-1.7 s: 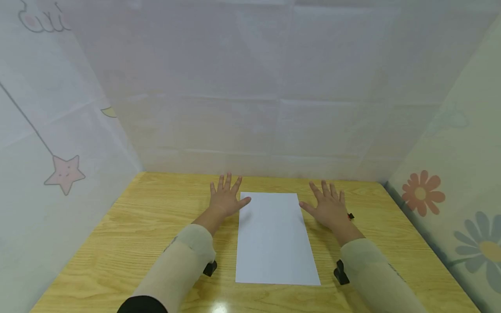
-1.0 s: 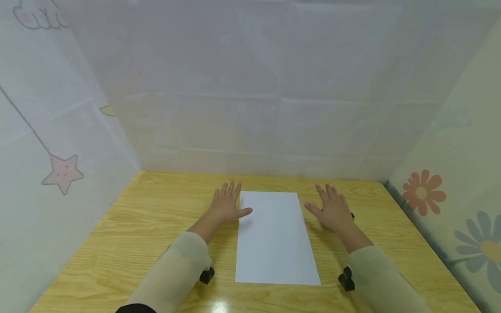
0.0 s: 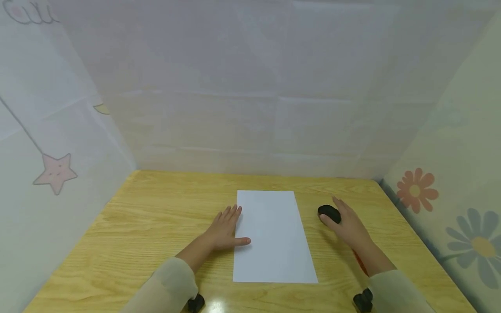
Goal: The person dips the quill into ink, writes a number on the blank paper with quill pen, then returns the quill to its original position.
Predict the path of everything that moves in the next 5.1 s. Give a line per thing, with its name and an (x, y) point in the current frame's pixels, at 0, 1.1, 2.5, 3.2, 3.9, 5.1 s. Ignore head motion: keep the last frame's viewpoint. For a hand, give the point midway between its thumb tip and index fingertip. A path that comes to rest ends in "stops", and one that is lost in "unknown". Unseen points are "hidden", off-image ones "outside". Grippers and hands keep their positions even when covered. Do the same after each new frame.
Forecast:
red feather quill pen: (355, 250) (355, 250) (357, 248) (360, 246) (354, 243) (345, 239)
right hand: (335, 207) (351, 221) (355, 227) (356, 223) (353, 219) (350, 213)

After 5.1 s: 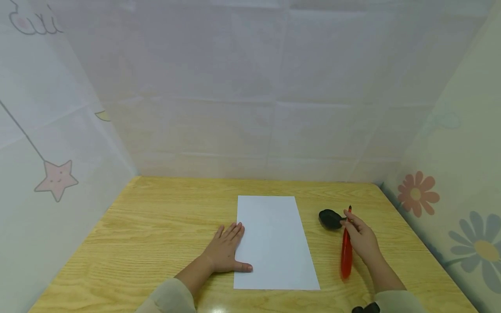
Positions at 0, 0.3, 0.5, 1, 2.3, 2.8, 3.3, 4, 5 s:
red feather quill pen: (347, 243) (345, 242) (342, 241) (334, 230) (375, 239) (378, 237) (375, 233) (375, 229) (362, 220)
right hand: (351, 217) (354, 215) (353, 215) (354, 215) (351, 217) (349, 218) (347, 217) (345, 217) (341, 219)

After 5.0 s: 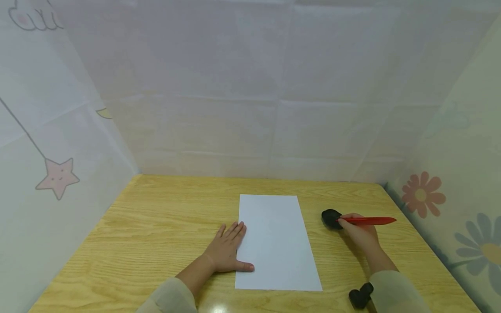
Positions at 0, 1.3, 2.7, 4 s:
red feather quill pen: (366, 221) (360, 219) (337, 213) hidden
right hand: (343, 220) (336, 218) (318, 212) unknown

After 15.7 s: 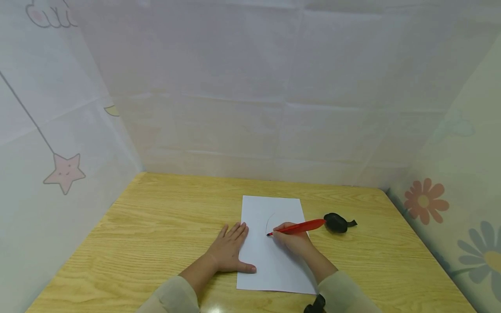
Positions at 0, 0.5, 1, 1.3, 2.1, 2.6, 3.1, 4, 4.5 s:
red feather quill pen: (297, 229) (297, 229) (297, 230) (298, 232) (300, 234) (301, 235) (302, 237) (305, 239) (306, 241)
right hand: (279, 234) (279, 236) (279, 238) (279, 239) (280, 242) (280, 244) (282, 246) (284, 250) (285, 252)

